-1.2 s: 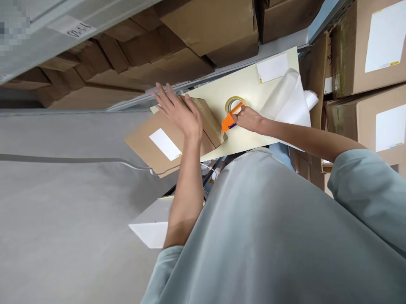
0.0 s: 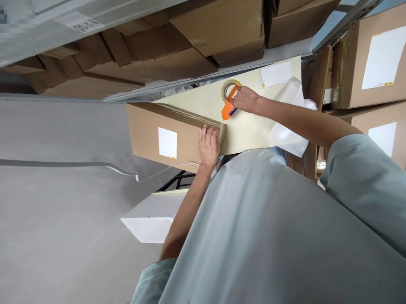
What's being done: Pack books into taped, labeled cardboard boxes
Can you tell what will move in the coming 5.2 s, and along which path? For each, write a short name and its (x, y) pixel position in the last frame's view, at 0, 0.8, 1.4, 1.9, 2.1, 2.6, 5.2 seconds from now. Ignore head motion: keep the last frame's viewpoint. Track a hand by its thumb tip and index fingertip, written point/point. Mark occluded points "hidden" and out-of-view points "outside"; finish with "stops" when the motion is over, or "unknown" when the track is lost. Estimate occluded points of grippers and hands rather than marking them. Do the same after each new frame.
long brown cardboard box: (174, 137) (156, 148) (112, 190) (138, 161) (160, 145) (173, 139) (186, 121)
orange and blue tape dispenser: (230, 100) (179, 44) outside outside stops

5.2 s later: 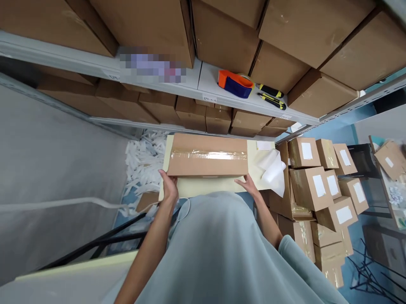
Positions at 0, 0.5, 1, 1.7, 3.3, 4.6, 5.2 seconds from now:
white adhesive label: (265, 145) (265, 145) (265, 145) (265, 143) (275, 147) (183, 167) (170, 164)
left hand: (156, 172)/(171, 164) (187, 157)/(180, 154) (251, 148)/(248, 141) (260, 148)/(258, 144) unknown

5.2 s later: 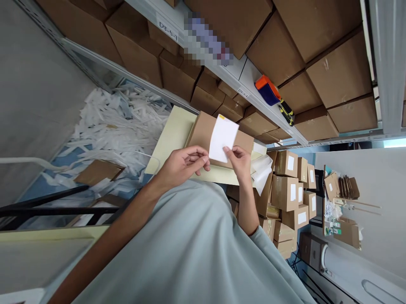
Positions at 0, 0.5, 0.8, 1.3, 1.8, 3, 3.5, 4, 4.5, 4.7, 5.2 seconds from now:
white adhesive label: (223, 139) (205, 155) (209, 153) (232, 154) (229, 150) (228, 144) (226, 145) stops
label backing paper: hidden hidden (192, 144) outside hidden hidden hidden hidden hidden hidden hidden
left hand: (214, 158)/(207, 160) (203, 156)/(201, 159) (171, 133)/(170, 134) (114, 46)/outside (227, 153)/(220, 157) (220, 145)/(218, 145) (219, 146)/(217, 147) (218, 147)/(216, 147) (217, 148)/(216, 148) (218, 149)/(216, 148) (225, 151)/(226, 140)
right hand: (223, 147)/(227, 155) (204, 152)/(204, 158) (218, 154)/(217, 157) (238, 157)/(235, 162) (218, 167)/(215, 171) (235, 144)/(234, 149) (233, 146)/(232, 150) (233, 146)/(230, 150) (229, 147)/(228, 150) (227, 149)/(227, 150) (225, 153)/(227, 143)

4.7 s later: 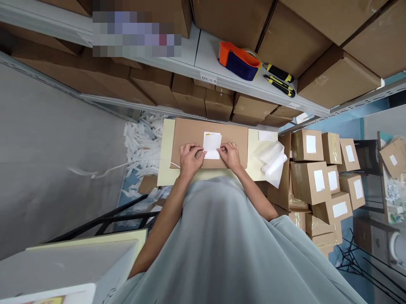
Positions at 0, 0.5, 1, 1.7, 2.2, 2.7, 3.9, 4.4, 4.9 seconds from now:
long brown cardboard box: (210, 144) (210, 144) (210, 144) (206, 148) (205, 148) (261, 250) outside (321, 284) (334, 287)
white adhesive label: (212, 145) (212, 145) (210, 145) (210, 147) (210, 144) (265, 208) outside hidden hidden
left hand: (205, 151)/(204, 150) (211, 152)/(212, 139) (207, 148)/(208, 135) (178, 160)/(164, 149) unknown
right hand: (218, 148)/(218, 149) (214, 154)/(215, 142) (211, 148)/(212, 137) (231, 161)/(244, 150) (238, 169)/(241, 159) (288, 275)/(287, 233) outside unknown

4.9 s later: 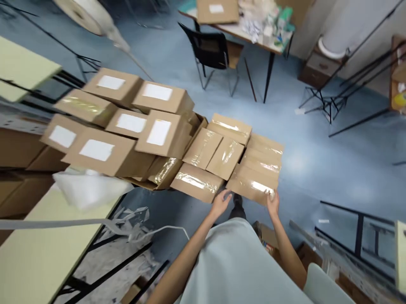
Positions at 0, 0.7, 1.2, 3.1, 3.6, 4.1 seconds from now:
long brown cardboard box: (252, 184) (188, 281) hidden hidden hidden hidden
left hand: (233, 193)/(232, 190) outside outside outside outside outside
right hand: (266, 190)/(270, 188) outside outside outside outside outside

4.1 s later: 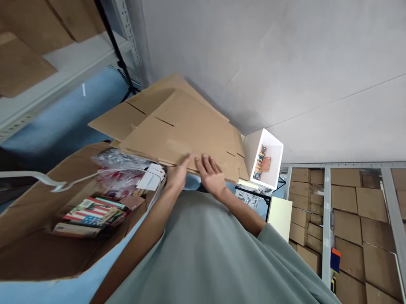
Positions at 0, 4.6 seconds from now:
left hand: (190, 156)/(181, 152) (181, 130)/(179, 117)
right hand: (200, 172)/(194, 160) (218, 164)/(222, 159)

